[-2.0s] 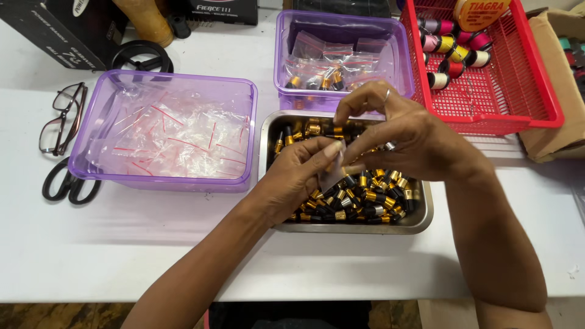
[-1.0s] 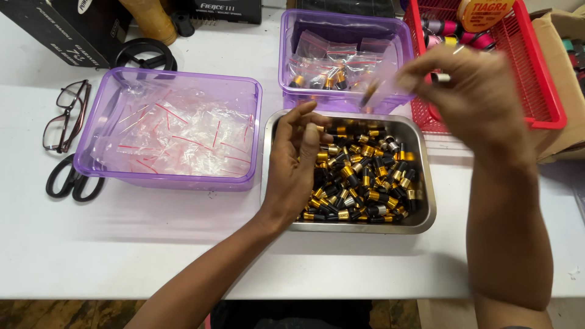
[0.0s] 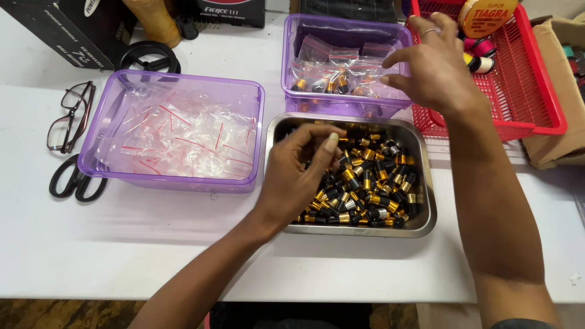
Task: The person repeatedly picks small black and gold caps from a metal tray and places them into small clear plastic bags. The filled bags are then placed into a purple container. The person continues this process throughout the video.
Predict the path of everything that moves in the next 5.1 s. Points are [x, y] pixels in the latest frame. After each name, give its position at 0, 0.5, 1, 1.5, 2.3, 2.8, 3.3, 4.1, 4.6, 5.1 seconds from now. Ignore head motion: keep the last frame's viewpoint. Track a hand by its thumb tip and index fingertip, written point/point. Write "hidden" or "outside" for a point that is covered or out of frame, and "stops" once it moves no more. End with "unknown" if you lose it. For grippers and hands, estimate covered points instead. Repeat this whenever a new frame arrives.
small clear zip bag: hidden hidden [206, 141] [313, 115] [344, 164] [338, 165] [338, 151] stops
left hand: [335, 143]/[343, 133] [224, 135]/[201, 134] [218, 131]/[209, 139] [299, 107]/[300, 114] [353, 172]/[341, 157] [343, 156]/[348, 149] [340, 148]/[337, 140] [339, 142]/[334, 133] [338, 140]/[340, 134] [335, 138]/[333, 132]
right hand: [382, 82]/[384, 67] [386, 150]/[377, 123] [382, 163]/[369, 129] [363, 157]/[358, 133] [351, 163]/[349, 147] [361, 163]/[345, 158] [362, 168]/[374, 166] [365, 203]/[364, 196] [364, 206]/[357, 191] [363, 200]/[363, 193]

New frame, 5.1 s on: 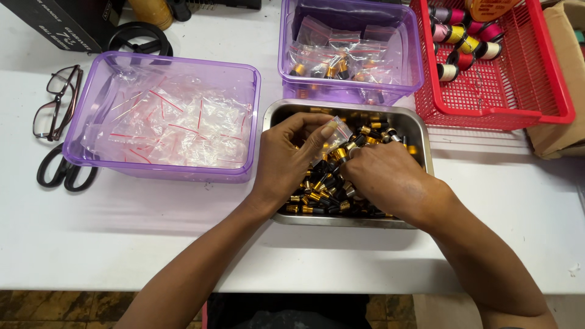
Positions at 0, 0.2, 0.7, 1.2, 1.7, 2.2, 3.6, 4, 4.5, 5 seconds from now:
small clear zip bag: [335, 136] [336, 136] [339, 142] [336, 134] [343, 145] [336, 143] [334, 146] [334, 136] [337, 146] [337, 150]
black and gold cap: hidden hidden [372, 112] hidden hidden hidden [336, 151] [340, 150] [338, 155] [365, 118]
left hand: [334, 125]/[332, 118] [336, 128]/[335, 120] [338, 134]/[342, 126] [332, 130]/[332, 118] [338, 134]/[341, 128] [331, 126]/[334, 126] [307, 114]/[342, 114] [336, 131]/[340, 132] [333, 132]/[335, 133] [341, 137]/[336, 139]
right hand: [362, 190]/[362, 183] [363, 197]/[361, 183] [362, 124]/[372, 107] [343, 142]/[340, 132] [353, 147]/[351, 133] [349, 132]/[358, 135] [343, 138]/[351, 137] [349, 142]/[349, 115] [351, 142]/[354, 140] [349, 153]/[351, 145]

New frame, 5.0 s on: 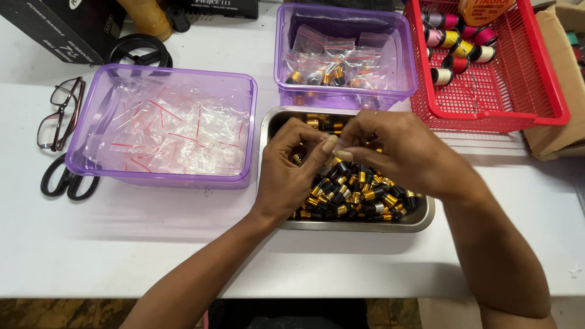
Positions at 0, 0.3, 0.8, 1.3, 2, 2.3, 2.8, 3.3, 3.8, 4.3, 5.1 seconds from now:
small clear zip bag: [330, 155] [328, 154] [393, 67] [378, 74] [367, 84] [367, 84] [367, 84] [367, 84] hidden hidden hidden
black and gold cap: [358, 123] [371, 104] [390, 77] hidden hidden hidden hidden hidden hidden hidden hidden
small clear zip bag: hidden hidden hidden hidden hidden hidden [169, 133] [187, 84] [336, 136] [321, 139] [315, 134]
left hand: [333, 143]/[329, 145] [330, 140]/[330, 138] [320, 133]/[329, 132] [295, 122]/[308, 119] [187, 149]/[165, 154] [138, 115]/[134, 106] [162, 128]/[149, 121] [164, 72]/[161, 73] [338, 125]/[334, 109] [313, 129]/[326, 126] [330, 141]/[322, 107]
right hand: [343, 159]/[344, 150] [340, 152]/[340, 143] [404, 62]/[412, 57] [388, 74]/[386, 69] [397, 121]/[386, 84] [402, 130]/[391, 87] [393, 140]/[380, 93] [378, 138]/[365, 107] [354, 132]/[359, 110] [334, 141]/[339, 134] [341, 110]/[345, 110]

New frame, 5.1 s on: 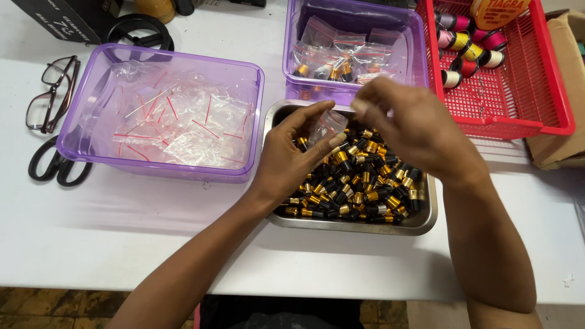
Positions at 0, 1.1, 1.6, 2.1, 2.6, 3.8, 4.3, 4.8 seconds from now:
small clear zip bag: [326, 131] [317, 121] [317, 120] [327, 135] [334, 140] [336, 127] stops
black and gold cap: hidden hidden hidden [366, 112] hidden [325, 139] stops
left hand: [342, 139]/[334, 103] [333, 127]/[319, 90] [331, 126]/[319, 89] [335, 154]/[334, 104] [345, 150]/[341, 110] [346, 142]/[340, 119] [347, 151]/[338, 117] [350, 151]/[339, 119]
right hand: [354, 107]/[358, 108] [341, 158]/[345, 153] [332, 159]/[333, 147] [382, 122]/[380, 107] [350, 135]/[345, 131] [352, 114]/[357, 117] [335, 117]/[344, 120] [332, 112]/[334, 110]

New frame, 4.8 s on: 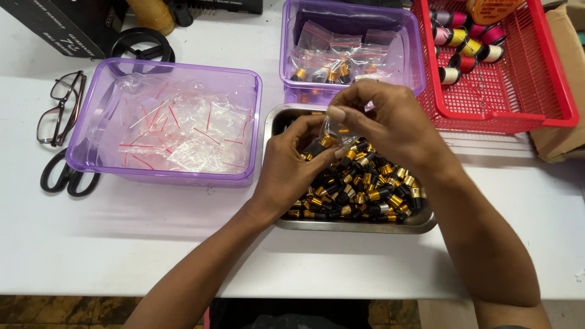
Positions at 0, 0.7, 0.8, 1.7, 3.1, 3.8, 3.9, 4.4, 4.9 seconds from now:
small clear zip bag: [335, 132] [341, 156] [342, 158] [333, 163] [348, 149] [336, 156] [335, 157] [346, 32] [309, 40]
black and gold cap: [321, 144] [333, 167] [333, 168] [328, 174] hidden hidden [327, 165] [341, 50] [303, 48]
left hand: [348, 151]/[336, 121] [337, 138]/[336, 143] [337, 138]/[338, 143] [333, 135]/[327, 141] [330, 140]/[334, 112] [331, 138]/[326, 146] [329, 136]/[323, 146] [327, 138]/[342, 144] [344, 149]/[353, 159]
right hand: [329, 114]/[331, 113] [341, 147]/[332, 116] [343, 150]/[332, 118] [348, 155]/[346, 145] [353, 141]/[347, 130] [352, 155]/[351, 149] [352, 162]/[352, 151] [368, 19]/[366, 30] [322, 21]/[326, 19]

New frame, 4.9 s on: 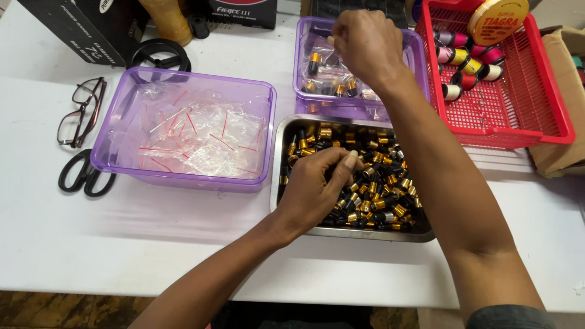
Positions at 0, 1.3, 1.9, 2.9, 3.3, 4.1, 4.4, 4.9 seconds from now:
small clear zip bag: hidden hidden hidden hidden [156, 91] [360, 148] [367, 154] [352, 165]
left hand: [354, 158]/[362, 168] [149, 128]/[134, 127] [183, 143]/[191, 117] [191, 118]/[190, 115] [163, 93]/[142, 82] [352, 138]/[330, 90] [359, 145]/[358, 142] [354, 149]/[355, 146]
right hand: [333, 38]/[336, 37] [401, 147]/[386, 118] [397, 161]/[382, 126] [396, 169]/[374, 132] [393, 170]/[373, 132] [375, 171]/[376, 168] [376, 157]/[382, 149] [363, 160]/[369, 127]

